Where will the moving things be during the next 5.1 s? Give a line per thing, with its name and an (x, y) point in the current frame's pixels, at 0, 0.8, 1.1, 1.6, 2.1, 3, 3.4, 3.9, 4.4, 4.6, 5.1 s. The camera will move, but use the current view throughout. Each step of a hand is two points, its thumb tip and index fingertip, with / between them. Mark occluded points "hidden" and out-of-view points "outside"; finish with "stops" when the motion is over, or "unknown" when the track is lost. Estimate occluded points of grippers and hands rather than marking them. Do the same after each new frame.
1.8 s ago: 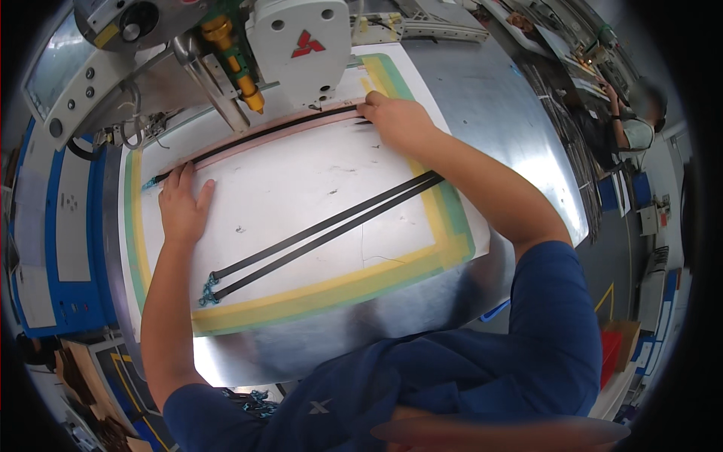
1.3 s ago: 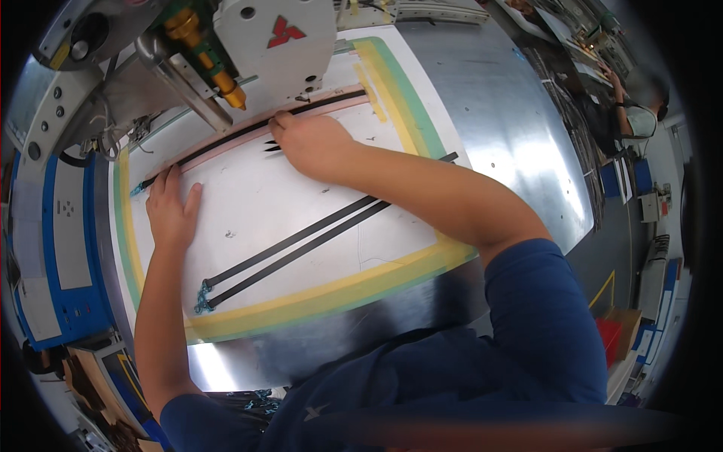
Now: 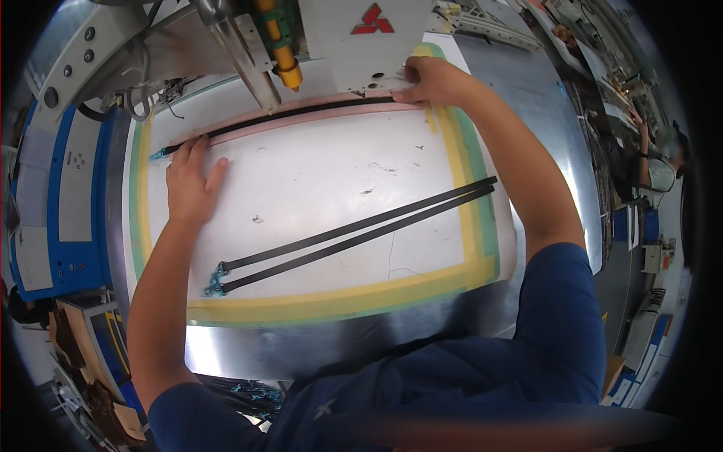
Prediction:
black strap with teal clasp: (275, 115) (326, 104) (381, 98) (443, 96) (448, 95) (481, 97) (470, 95) (462, 94) (465, 94) (461, 94) (457, 94)
small black thread snips: (403, 77) (397, 65) (440, 68) (548, 86) (460, 64) (424, 64) (400, 96) (384, 117) (380, 115) (380, 117) (373, 119)
left hand: (221, 162)/(203, 138) (284, 158)/(268, 128) (257, 166)/(247, 133) (283, 168)/(274, 131) (350, 152)/(339, 113) (359, 136)/(348, 104) (348, 140)/(345, 101) (356, 142)/(349, 99) (354, 142)/(345, 99) (356, 142)/(347, 100) (354, 141)/(354, 102)
right hand: (399, 99)/(412, 78) (398, 97)/(404, 73) (439, 96)/(447, 74) (541, 106)/(552, 92) (457, 95)/(463, 72) (397, 79)/(404, 79) (394, 104)/(387, 94) (397, 113)/(374, 109) (392, 111)/(364, 105) stops

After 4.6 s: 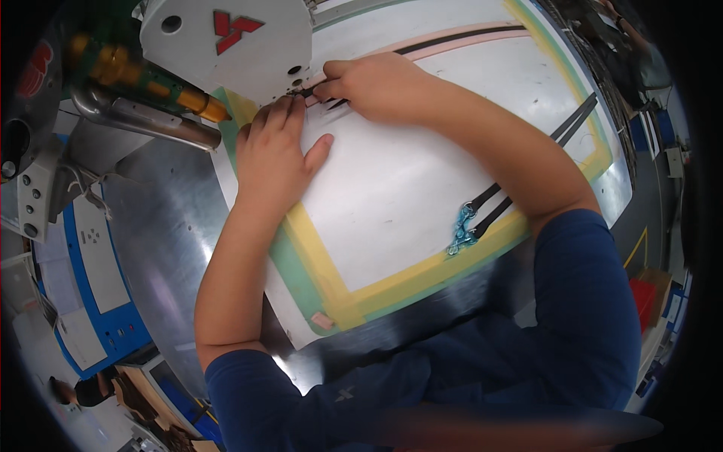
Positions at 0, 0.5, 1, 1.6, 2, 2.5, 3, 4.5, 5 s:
small black thread snips: (339, 103) (332, 108) (331, 107) (327, 106) (328, 107) (327, 108) (331, 107) (346, 97) (363, 84)
left hand: (322, 139)/(297, 99) (320, 139)/(303, 99) (290, 129)/(282, 101) (309, 132)/(303, 97) (279, 133)/(267, 103) (309, 135)/(291, 97) (310, 133)/(293, 98) (323, 132)/(297, 98) (323, 126)/(295, 94)
right hand: (349, 92)/(321, 95) (347, 95)/(324, 96) (342, 95)/(319, 97) (344, 95)/(326, 97) (346, 101)/(320, 100) (346, 101)/(320, 100) (345, 94)/(323, 97) (362, 91)/(332, 91) (378, 82)/(349, 74)

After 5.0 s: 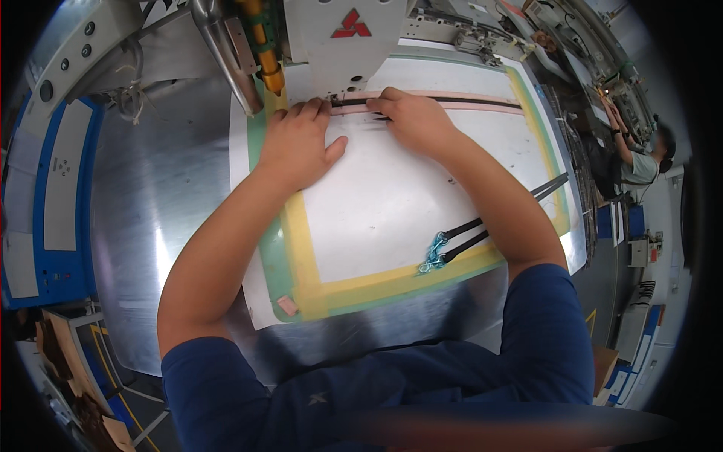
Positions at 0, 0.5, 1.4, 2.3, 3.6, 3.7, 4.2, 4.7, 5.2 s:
black strap with teal clasp: (443, 99) (437, 100) (403, 102) (356, 103) (296, 113) (294, 113) (269, 119) (253, 121) (227, 129)
small black thread snips: (381, 118) (394, 116) (410, 115) (409, 114) (406, 117) (400, 117) (392, 129) (395, 134) (389, 134)
left hand: (338, 139)/(323, 104) (332, 141)/(323, 107) (348, 139)/(329, 108) (353, 141)/(334, 109) (359, 143)/(340, 109) (359, 144)/(341, 108) (357, 147)/(338, 109) (320, 149)/(304, 114) (147, 153)/(135, 155)
right hand: (394, 119)/(372, 106) (409, 118)/(388, 108) (426, 119)/(409, 108) (425, 121)/(410, 113) (423, 121)/(401, 109) (420, 121)/(397, 111) (406, 131)/(385, 120) (409, 140)/(385, 124) (403, 137)/(385, 128)

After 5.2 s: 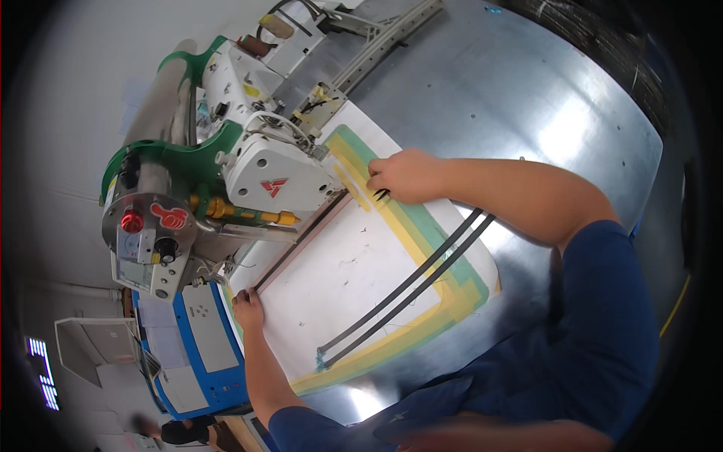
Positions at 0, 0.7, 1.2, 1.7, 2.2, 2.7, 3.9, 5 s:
black strap with teal clasp: (296, 244) (296, 269) (322, 317) (324, 317) (308, 329) stops
small black thread snips: (382, 194) (378, 201) (354, 223) (339, 221) (230, 47) hidden hidden (335, 126)
left hand: (250, 289)/(245, 293) (243, 341)/(249, 352) (281, 395)/(290, 403) (282, 394)/(292, 397) (414, 327)/(400, 314) (551, 313)/(556, 308) (536, 319)/(541, 311) (529, 322)/(537, 310)
right hand: (393, 189)/(378, 190) (392, 195)/(380, 193) (366, 222)/(358, 218) (353, 223)/(350, 220) (219, 87)/(229, 81) (198, 112)/(209, 101) (221, 126)/(222, 109) (341, 133)/(340, 128)

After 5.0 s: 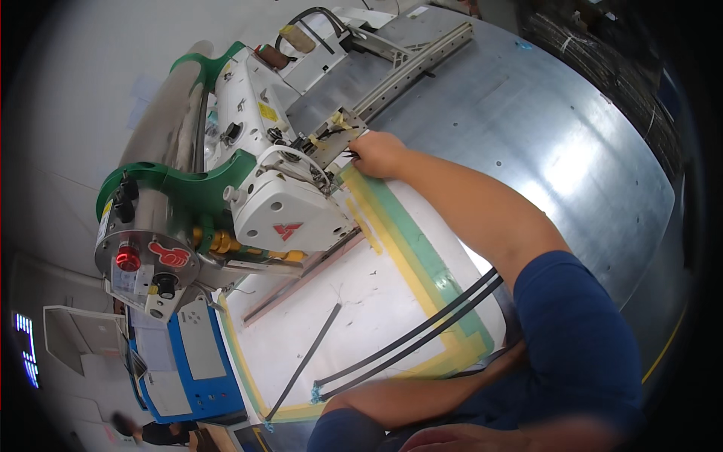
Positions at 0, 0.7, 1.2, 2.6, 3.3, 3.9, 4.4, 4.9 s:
small black thread snips: (352, 155) hidden hidden hidden hidden hidden (356, 147) (250, 90)
left hand: (527, 369)/(535, 358) (546, 358)/(556, 345) (546, 360)/(553, 351) (538, 370)/(550, 354) (535, 361)/(546, 339) (524, 373)/(533, 351) (522, 357)/(525, 338) (537, 362)/(548, 350)
right hand: (358, 163)/(357, 157) (228, 148)/(242, 127) (223, 144)/(225, 129) (213, 141)/(222, 135) (229, 157)/(229, 130) (209, 107)/(238, 94) (356, 164)/(367, 165) (257, 122)/(275, 110)

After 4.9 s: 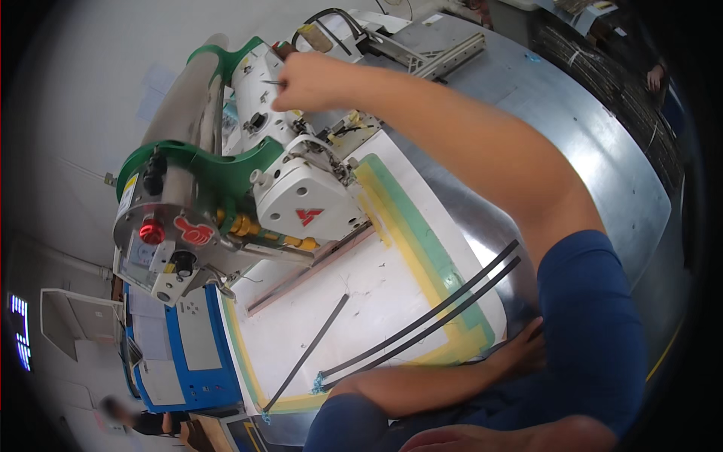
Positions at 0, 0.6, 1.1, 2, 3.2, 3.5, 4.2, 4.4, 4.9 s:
black strap with teal clasp: (307, 353) (307, 353) (307, 353) (307, 353) (307, 353) (307, 353) (307, 353) (310, 346) (339, 325)
small black thread snips: (273, 84) hidden hidden hidden hidden (414, 157) (417, 149) (416, 145) (416, 266)
right hand: (279, 114)/(296, 104) (237, 133)/(249, 124) (244, 129)/(247, 120) (252, 113)/(257, 109) (322, 107)/(348, 103) (416, 159)/(425, 156) (420, 153)/(423, 149) (419, 152)/(423, 145) (407, 276)/(389, 253)

